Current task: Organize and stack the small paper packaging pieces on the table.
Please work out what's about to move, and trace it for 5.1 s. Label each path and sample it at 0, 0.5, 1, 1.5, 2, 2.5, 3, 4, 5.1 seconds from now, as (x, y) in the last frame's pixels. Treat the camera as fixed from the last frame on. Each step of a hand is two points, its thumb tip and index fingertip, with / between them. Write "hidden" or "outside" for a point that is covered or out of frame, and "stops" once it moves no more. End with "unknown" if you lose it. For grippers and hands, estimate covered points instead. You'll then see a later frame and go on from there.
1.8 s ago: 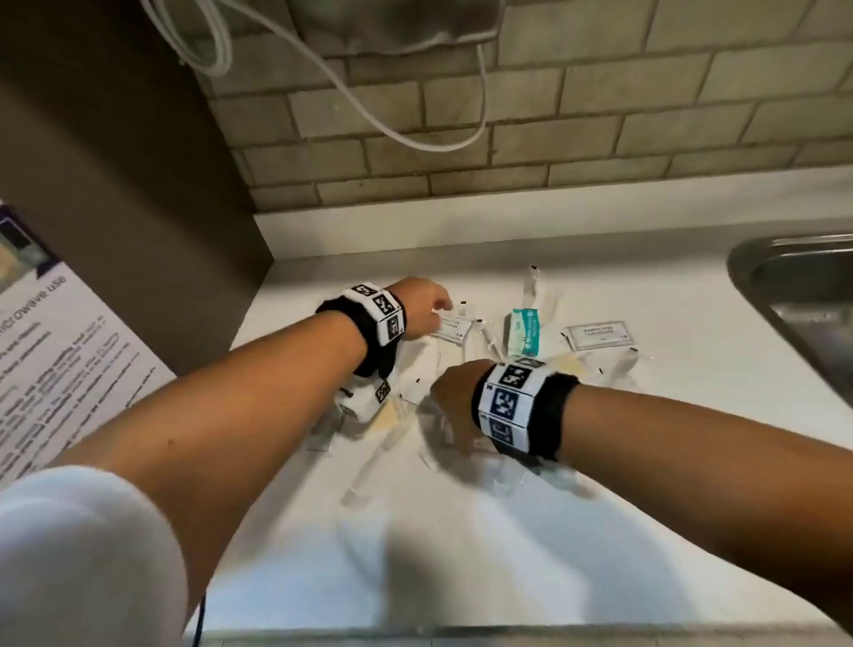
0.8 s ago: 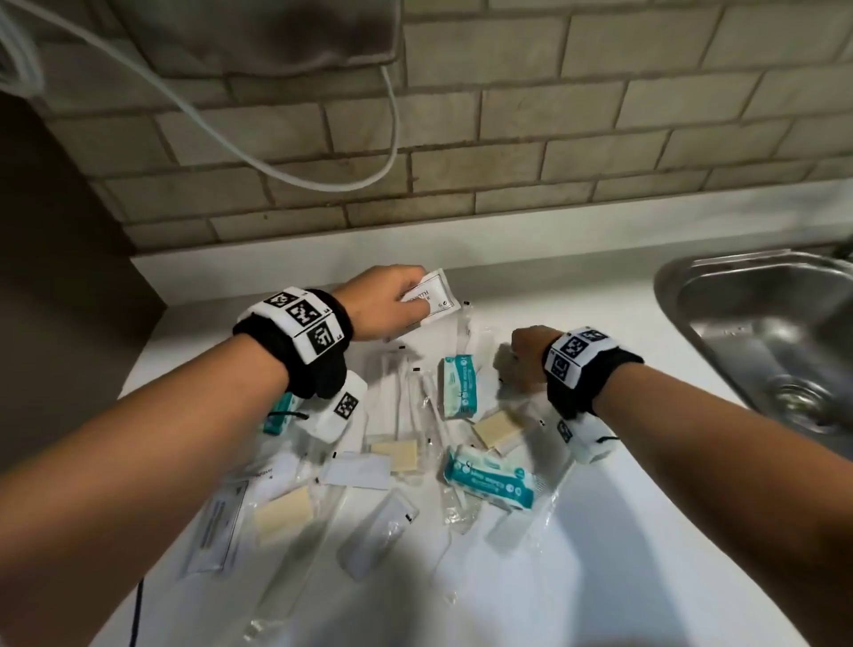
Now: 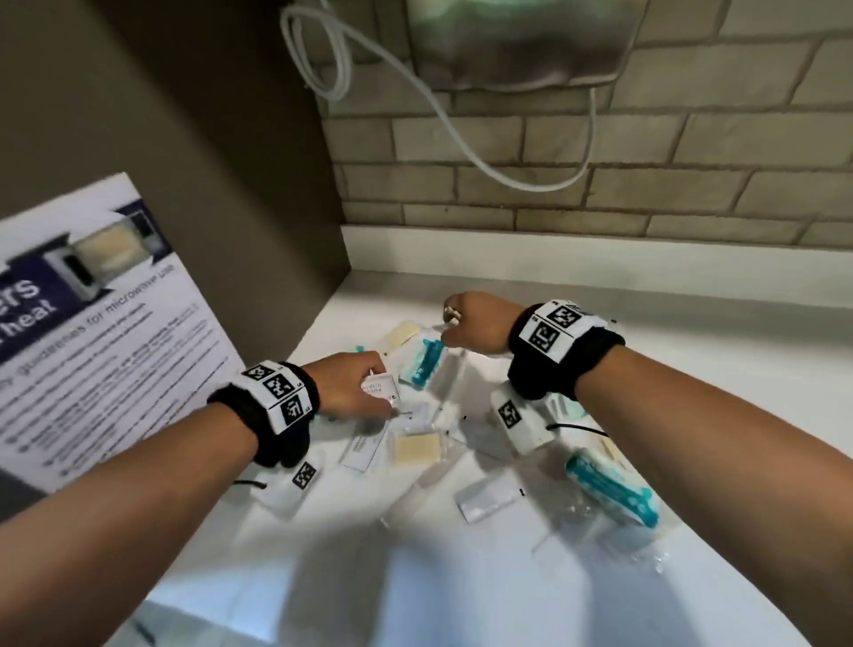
stack of white paper sachets: (381, 388) (381, 420) (384, 417) (394, 412) (396, 403) (394, 337) (389, 324) (385, 298) (773, 375)
white paper sachet: (452, 316) (426, 308) (399, 327) (371, 347) (422, 360) (424, 357) (434, 346) (449, 330) hidden
left hand: (398, 412)/(388, 387) (386, 449)/(364, 419) (374, 448)/(359, 427) (384, 442)/(382, 403) (396, 437)/(391, 399) (395, 370)/(403, 329) (382, 305)/(388, 293) (369, 283)/(375, 276) (751, 375)/(755, 345)
right hand: (443, 337)/(450, 332) (425, 335)/(438, 307) (425, 336)/(434, 326) (384, 356)/(393, 354) (432, 351)/(444, 355) (408, 339)/(398, 319) (416, 299)/(410, 294) (457, 345)/(461, 324) (770, 400)/(802, 383)

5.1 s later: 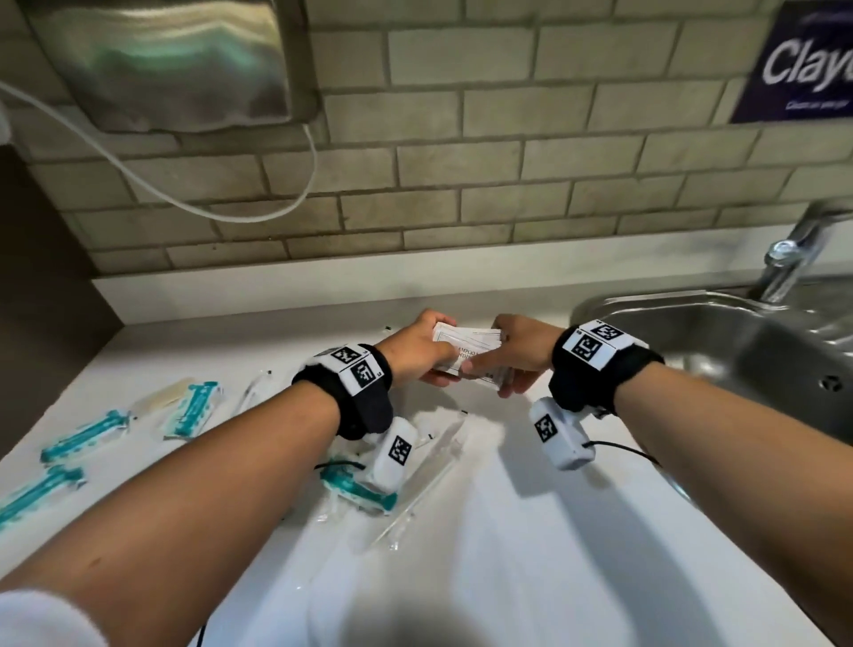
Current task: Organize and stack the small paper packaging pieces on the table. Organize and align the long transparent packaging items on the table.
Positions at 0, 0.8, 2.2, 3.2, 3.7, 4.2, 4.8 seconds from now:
stack of white paper sachets: (467, 350) (475, 363) (479, 365) (477, 364) (476, 364) hidden hidden
bunch of clear-wrapped toothbrushes: (293, 407) (293, 407) (293, 407) (293, 407) (293, 407) (293, 407) (314, 415)
clear-wrapped toothbrush: (385, 358) (385, 358) (385, 358) (385, 358) (385, 358) (385, 358) (366, 347)
left hand: (453, 353)/(456, 328) (461, 382)/(453, 363) (461, 364)/(439, 345) (470, 387)/(462, 371) (471, 388)/(463, 367) (335, 350)/(319, 353) (297, 388)/(274, 396)
right hand: (462, 370)/(485, 351) (474, 385)/(486, 354) (503, 379)/(505, 379) (488, 387)/(491, 369) (491, 387)/(489, 367) (384, 346)/(409, 343) (367, 358)/(379, 324)

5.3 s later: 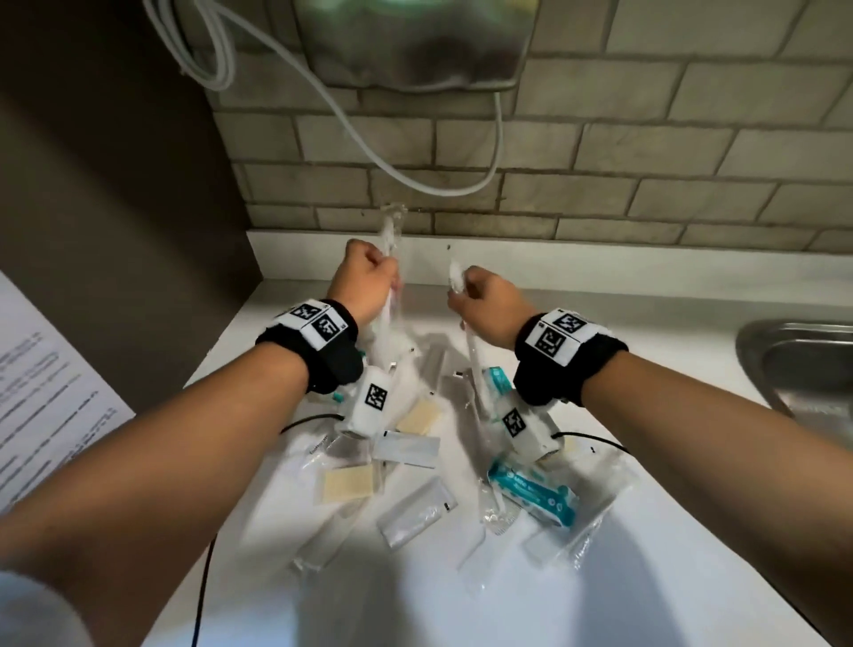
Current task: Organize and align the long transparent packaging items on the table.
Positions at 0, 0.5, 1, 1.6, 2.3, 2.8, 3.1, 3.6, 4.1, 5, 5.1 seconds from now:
bunch of clear-wrapped toothbrushes: (386, 287) (399, 369) (417, 306) (564, 395) (557, 417) (511, 401) (555, 394) (493, 374) (487, 379) (492, 388) (477, 378)
clear-wrapped toothbrush: (468, 334) (463, 348) (459, 361) (680, 298) (694, 385) (630, 400) (586, 369) hidden hidden hidden hidden
left hand: (388, 263)/(383, 261) (391, 395)/(375, 395) (424, 308)/(413, 317) (575, 446)/(538, 420) (561, 447)/(540, 438) (552, 403)/(514, 413) (616, 414)/(563, 380) (508, 388)/(510, 383) (526, 401)/(496, 373) (515, 390)/(497, 374) (496, 387)/(479, 370)
right hand: (446, 296)/(457, 303) (480, 452)/(474, 398) (456, 374)/(465, 376) (667, 282)/(674, 281) (684, 364)/(696, 373) (621, 378)/(625, 393) (574, 350)/(559, 354) (555, 407)/(555, 413) (569, 401)/(568, 400) (524, 456)/(527, 399) (527, 500)/(542, 398)

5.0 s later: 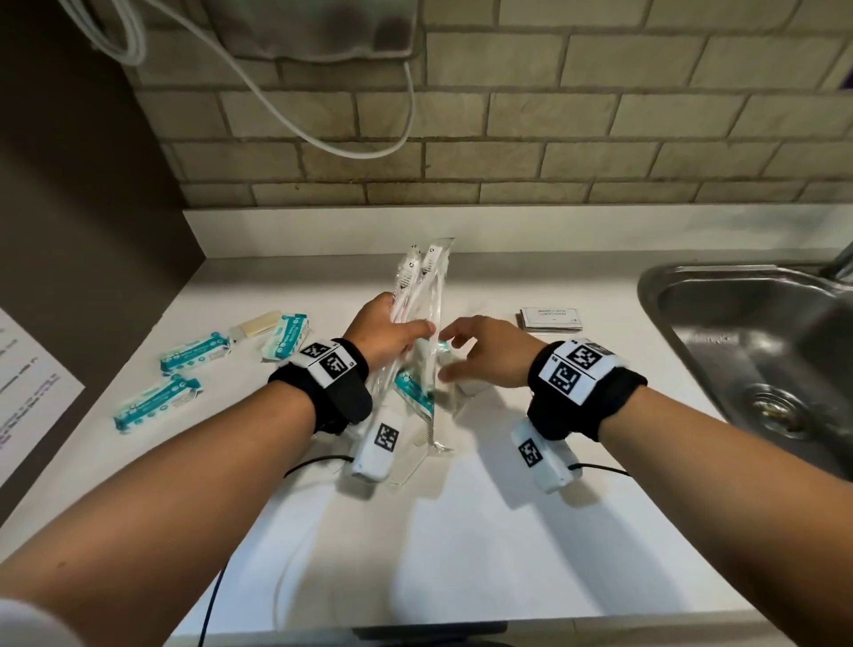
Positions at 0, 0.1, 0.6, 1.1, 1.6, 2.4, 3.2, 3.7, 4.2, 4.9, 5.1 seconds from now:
bunch of clear-wrapped toothbrushes: (414, 327) (401, 320) (345, 315) (310, 294) (329, 288) (350, 307) (462, 356) (419, 347) (420, 366) (449, 366) (450, 366)
teal and white packet: (433, 331) (433, 331) (399, 323) (372, 316) (383, 317) (299, 320) stops
teal and white packet: (414, 392) (414, 392) (329, 388) (277, 386) stops
left hand: (432, 325)/(417, 315) (416, 324)/(402, 313) (366, 316)/(343, 298) (321, 299)/(310, 285) (342, 295)/(330, 281) (367, 312)/(350, 301) (461, 368)/(466, 377) (437, 331)/(403, 333) (413, 353)/(415, 369) (407, 349)/(397, 342) (430, 345)/(398, 336)
right hand: (438, 376)/(445, 334) (442, 411)/(460, 334) unknown

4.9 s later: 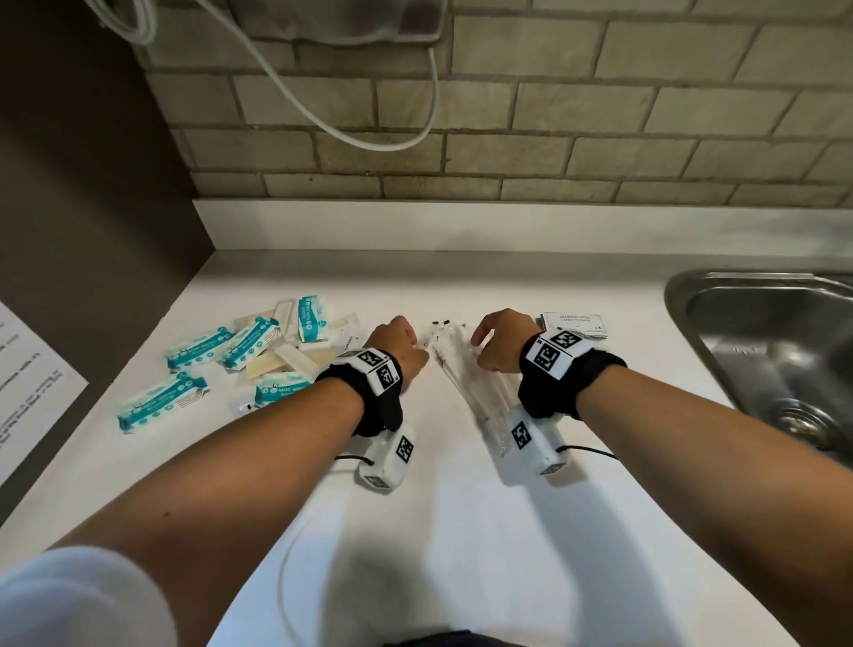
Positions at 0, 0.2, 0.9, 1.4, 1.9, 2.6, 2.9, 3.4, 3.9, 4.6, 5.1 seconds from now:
bunch of clear-wrapped toothbrushes: (467, 374) (468, 373) (455, 382) (497, 379) (503, 377) (502, 382) (491, 380) (487, 377) (484, 378) (436, 370) (430, 370)
left hand: (423, 353)/(412, 346) (447, 350)/(413, 339) (443, 370)/(436, 334) (534, 409)/(502, 379) (519, 406)/(490, 383) (517, 386)/(500, 356) (488, 370)/(458, 376) (481, 381)/(460, 380) (470, 361)/(454, 351) (405, 384)/(384, 378) (417, 378)/(399, 342)
right hand: (489, 355)/(472, 348) (491, 356)/(478, 347) (474, 369)/(477, 356) (545, 406)/(521, 359) (534, 417)/(529, 373) (532, 386)/(532, 358) (527, 383)/(535, 372) (541, 351)/(546, 356) (528, 398)/(537, 383) (419, 410)/(436, 393) (426, 378)/(434, 369)

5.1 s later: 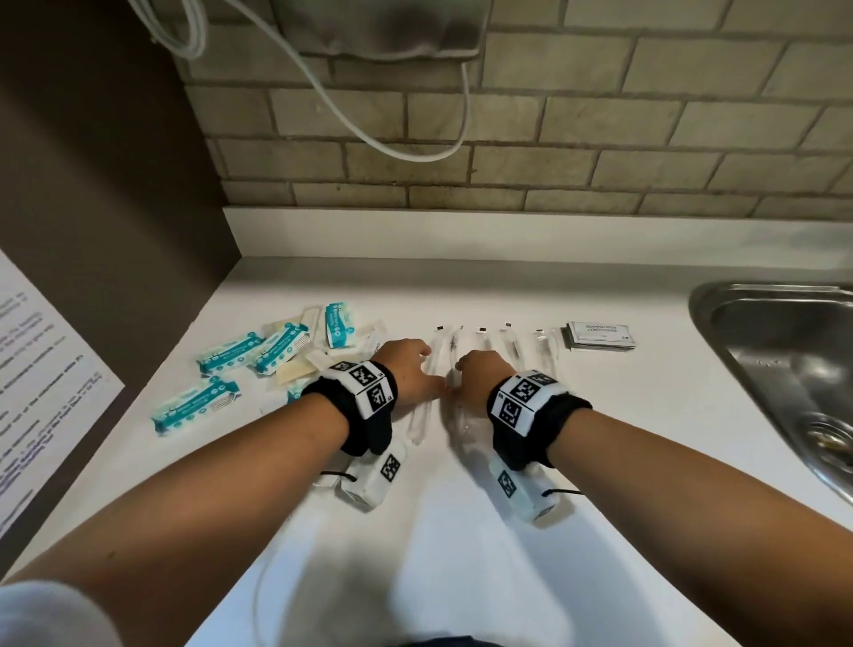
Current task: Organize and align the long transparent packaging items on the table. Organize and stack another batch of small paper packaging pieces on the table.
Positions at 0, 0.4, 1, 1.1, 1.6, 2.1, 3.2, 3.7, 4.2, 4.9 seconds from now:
bunch of clear-wrapped toothbrushes: (460, 378) (469, 381) (466, 384) (468, 385) (471, 383) (478, 383) (477, 380) (470, 379) (464, 373) (455, 405)
left hand: (448, 386)/(427, 349) (442, 423)/(424, 381) (447, 422)/(443, 366) (445, 420)/(440, 369) (445, 419)/(432, 375) (476, 412)/(463, 364) (477, 414)/(460, 372) (447, 419)/(437, 365) (436, 402)/(426, 359) (310, 372)/(307, 347)
right hand: (456, 386)/(463, 377) (456, 428)/(459, 390) (462, 432)/(462, 404) (465, 433)/(466, 408) (472, 433)/(472, 405) (492, 421)/(488, 381) (489, 422)/(485, 391) (470, 431)/(460, 393) (453, 408)/(449, 373) (389, 351)/(371, 341)

